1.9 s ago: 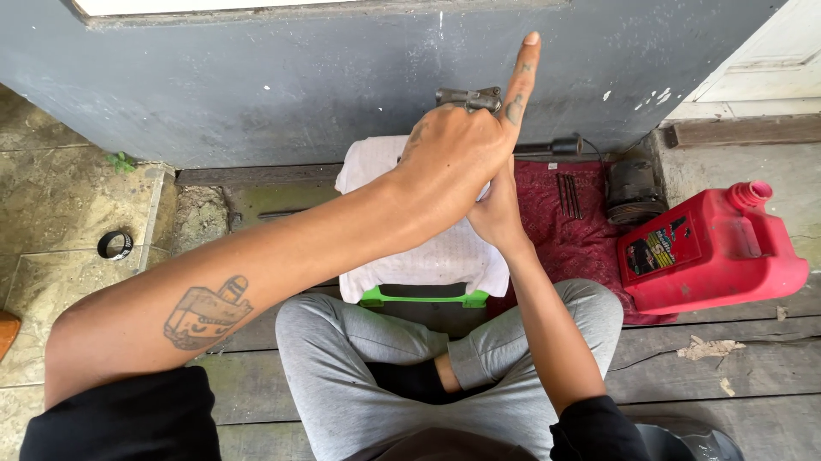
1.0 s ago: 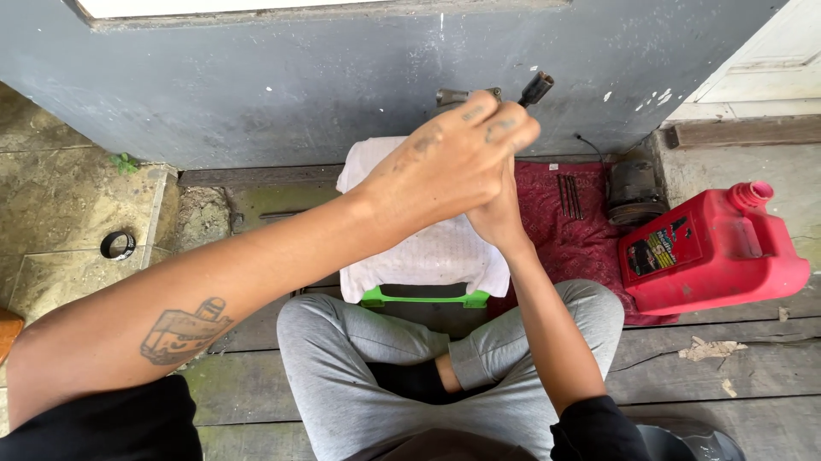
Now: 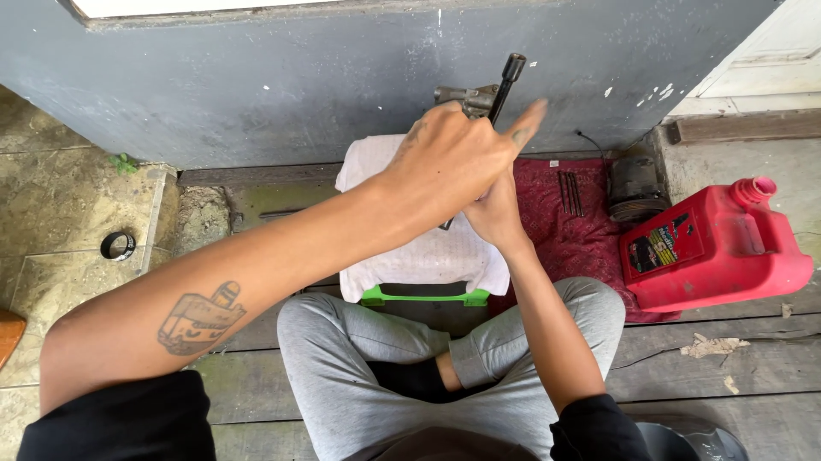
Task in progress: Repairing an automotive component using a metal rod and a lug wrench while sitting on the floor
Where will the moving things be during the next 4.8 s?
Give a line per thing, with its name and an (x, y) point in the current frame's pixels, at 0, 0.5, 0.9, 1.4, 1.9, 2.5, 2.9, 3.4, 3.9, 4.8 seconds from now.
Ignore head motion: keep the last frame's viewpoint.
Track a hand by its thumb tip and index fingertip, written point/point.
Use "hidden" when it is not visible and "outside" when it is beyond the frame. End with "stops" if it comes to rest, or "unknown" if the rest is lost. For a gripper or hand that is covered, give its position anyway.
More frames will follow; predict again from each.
left hand: (465, 142)/(528, 99) (463, 138)/(473, 123) (470, 129)/(526, 52) (475, 145)/(555, 120) (463, 144)/(482, 127) (464, 157)/(534, 98) (458, 138)/(459, 139) (470, 126)/(479, 120) (480, 147)/(514, 94) (461, 150)/(457, 156)
right hand: (453, 185)/(477, 127) (443, 186)/(473, 136) (444, 188)/(471, 142) (454, 188)/(475, 141) (449, 189)/(480, 134) (449, 189)/(480, 131) (446, 186)/(474, 142) (449, 186)/(474, 165) (452, 182)/(471, 138) (451, 186)/(470, 142)

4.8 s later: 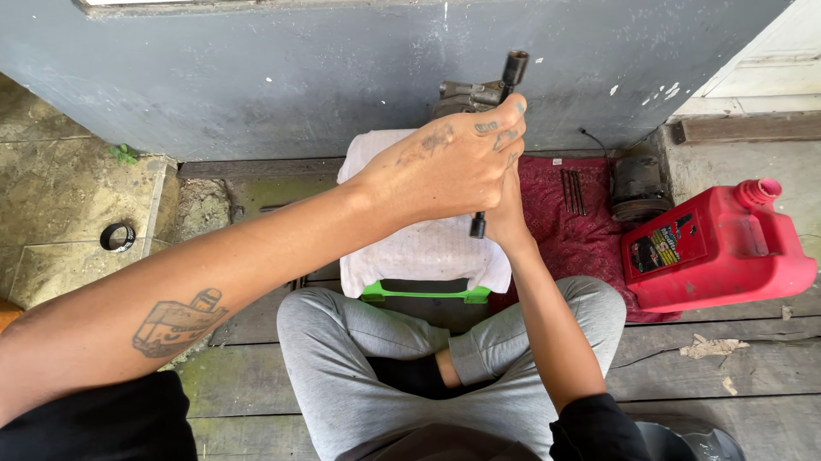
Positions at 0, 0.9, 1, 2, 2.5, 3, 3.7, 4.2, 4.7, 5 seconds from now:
black Y-shaped socket wrench: (496, 141) (492, 145) (488, 144) (496, 143) (483, 140) (478, 146) (470, 175) (401, 346) (418, 338) (421, 338)
left hand: (467, 148)/(463, 153) (498, 150)/(474, 139) (491, 156)/(473, 143) (475, 141)/(518, 52) (479, 142)/(486, 48) (471, 141)/(467, 147) (493, 142)/(457, 30) (439, 265)/(431, 209) (416, 348)/(415, 327) (423, 347)/(425, 332)
right hand: (455, 183)/(475, 139) (444, 184)/(484, 128) (443, 184)/(487, 124) (456, 182)/(478, 142) (455, 182)/(488, 131) (452, 186)/(480, 131) (456, 177)/(488, 125) (437, 180)/(486, 113) stops

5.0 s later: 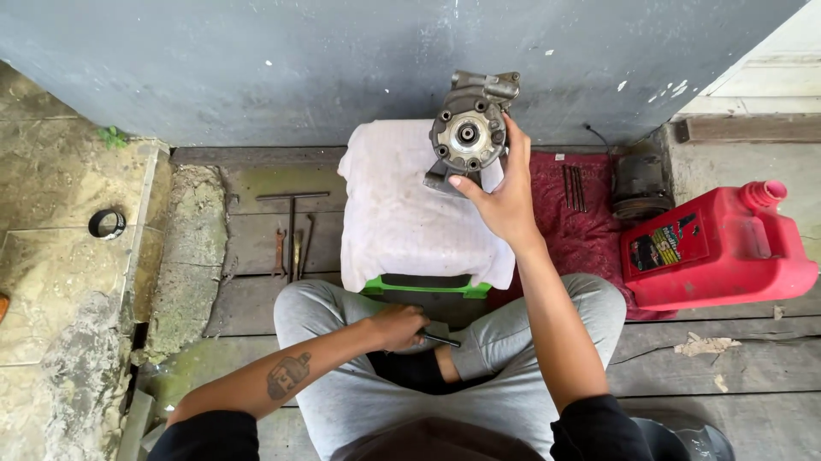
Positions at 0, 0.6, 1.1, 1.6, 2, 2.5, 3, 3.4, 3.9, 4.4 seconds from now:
black Y-shaped socket wrench: (421, 333) (432, 341) (435, 326) (457, 240) (490, 137) (491, 100) (476, 97) (488, 106) (482, 132) (481, 147)
left hand: (421, 341)/(423, 326) (424, 340)/(430, 329) (439, 326)/(439, 320) (447, 233)/(458, 232) (468, 119)/(481, 93) (472, 100)/(470, 74) (457, 103)/(453, 70) (460, 112)/(472, 85) (482, 130)/(473, 36) (467, 149)/(491, 106)
right hand: (447, 179)/(500, 113) (446, 185)/(500, 116) (448, 182)/(500, 115) (448, 180)/(502, 115) (450, 186)/(503, 120) (495, 169)/(521, 123) (470, 190)/(479, 153) (488, 176)/(494, 148) (532, 168)/(508, 158) (526, 190)/(496, 193)

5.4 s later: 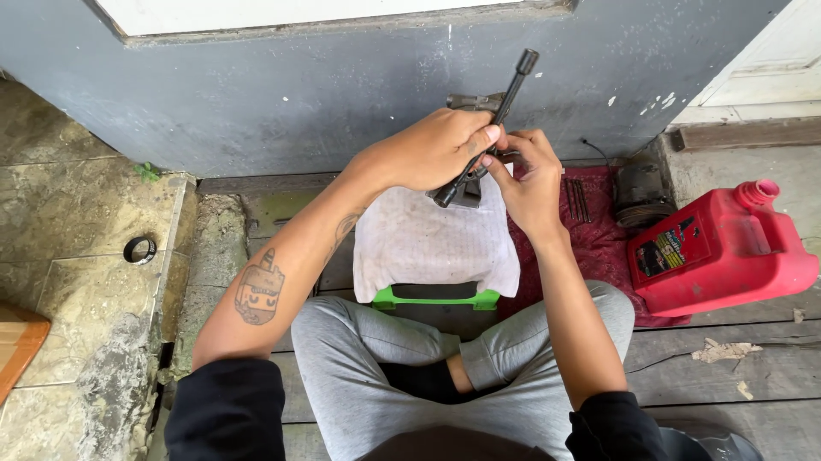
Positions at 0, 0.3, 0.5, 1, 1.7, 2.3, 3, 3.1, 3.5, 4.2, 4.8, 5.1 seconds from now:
black Y-shaped socket wrench: (491, 134) (498, 133) (501, 132) (500, 133) (505, 130) (504, 133) (498, 137) (496, 144) (511, 136) stops
left hand: (490, 129)/(483, 159) (494, 139)/(487, 147) (489, 135)/(495, 129) (487, 138)/(500, 125) (474, 133)/(477, 129) (485, 148)/(495, 151) (504, 129)/(514, 95) (499, 135)/(507, 121) (492, 134)/(515, 121) (496, 122)/(493, 129) (473, 135)/(478, 105) (470, 132)/(513, 100)
right hand: (484, 155)/(494, 138) (483, 150)/(498, 142) (485, 159)/(498, 142) (494, 153)/(501, 145) (495, 155)/(499, 143) (508, 156)/(497, 138) (496, 141)/(499, 144) (498, 137)/(498, 148) (500, 158)/(505, 158) (492, 160)/(491, 153) (490, 152)/(499, 137) (504, 157)/(506, 140)

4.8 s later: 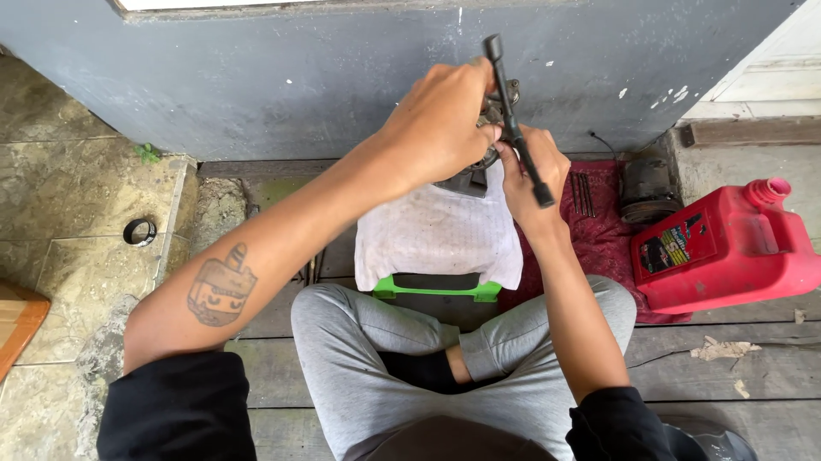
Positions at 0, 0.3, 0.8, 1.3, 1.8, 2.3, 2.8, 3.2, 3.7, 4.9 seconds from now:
left hand: (479, 126)/(486, 96) (476, 123)/(522, 91) (507, 139)/(511, 103) (489, 145)/(483, 136) (500, 162)/(507, 114) (507, 139)/(504, 158) (494, 143)/(529, 111) (500, 149)/(505, 99) (490, 134)/(520, 122) (490, 138)/(493, 157)
right hand: (496, 145)/(505, 130) (510, 150)/(513, 132) (502, 148)/(507, 139) (495, 145)/(503, 133) (503, 143)/(499, 134) (501, 138)/(503, 136) (513, 155)/(511, 147) (500, 150)/(502, 126) (503, 146)/(509, 141) (494, 146)/(502, 139)

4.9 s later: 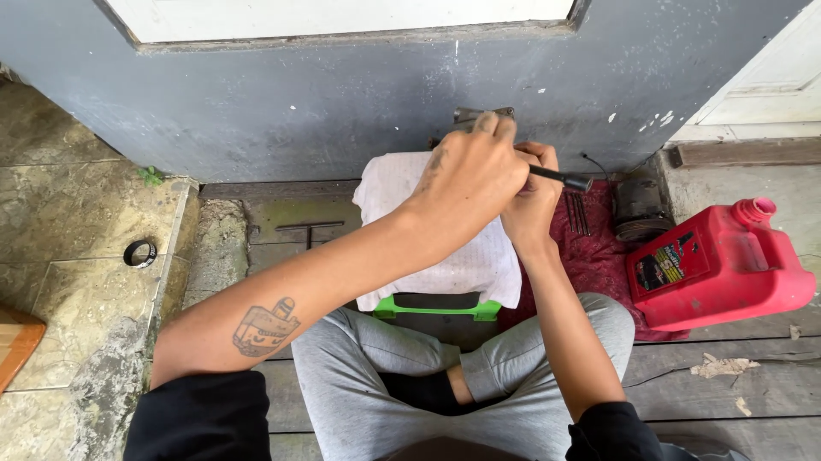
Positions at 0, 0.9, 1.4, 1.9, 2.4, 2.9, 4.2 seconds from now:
left hand: (488, 154)/(491, 172) (516, 155)/(517, 144) (516, 157)/(514, 144) (527, 162)/(516, 132) (511, 157)/(508, 153) (503, 161)/(505, 156) (511, 162)/(499, 158)
right hand: (491, 162)/(498, 155) (500, 159)/(499, 167) (497, 152)/(505, 154) (506, 151)/(496, 155) (493, 155)/(504, 147) stops

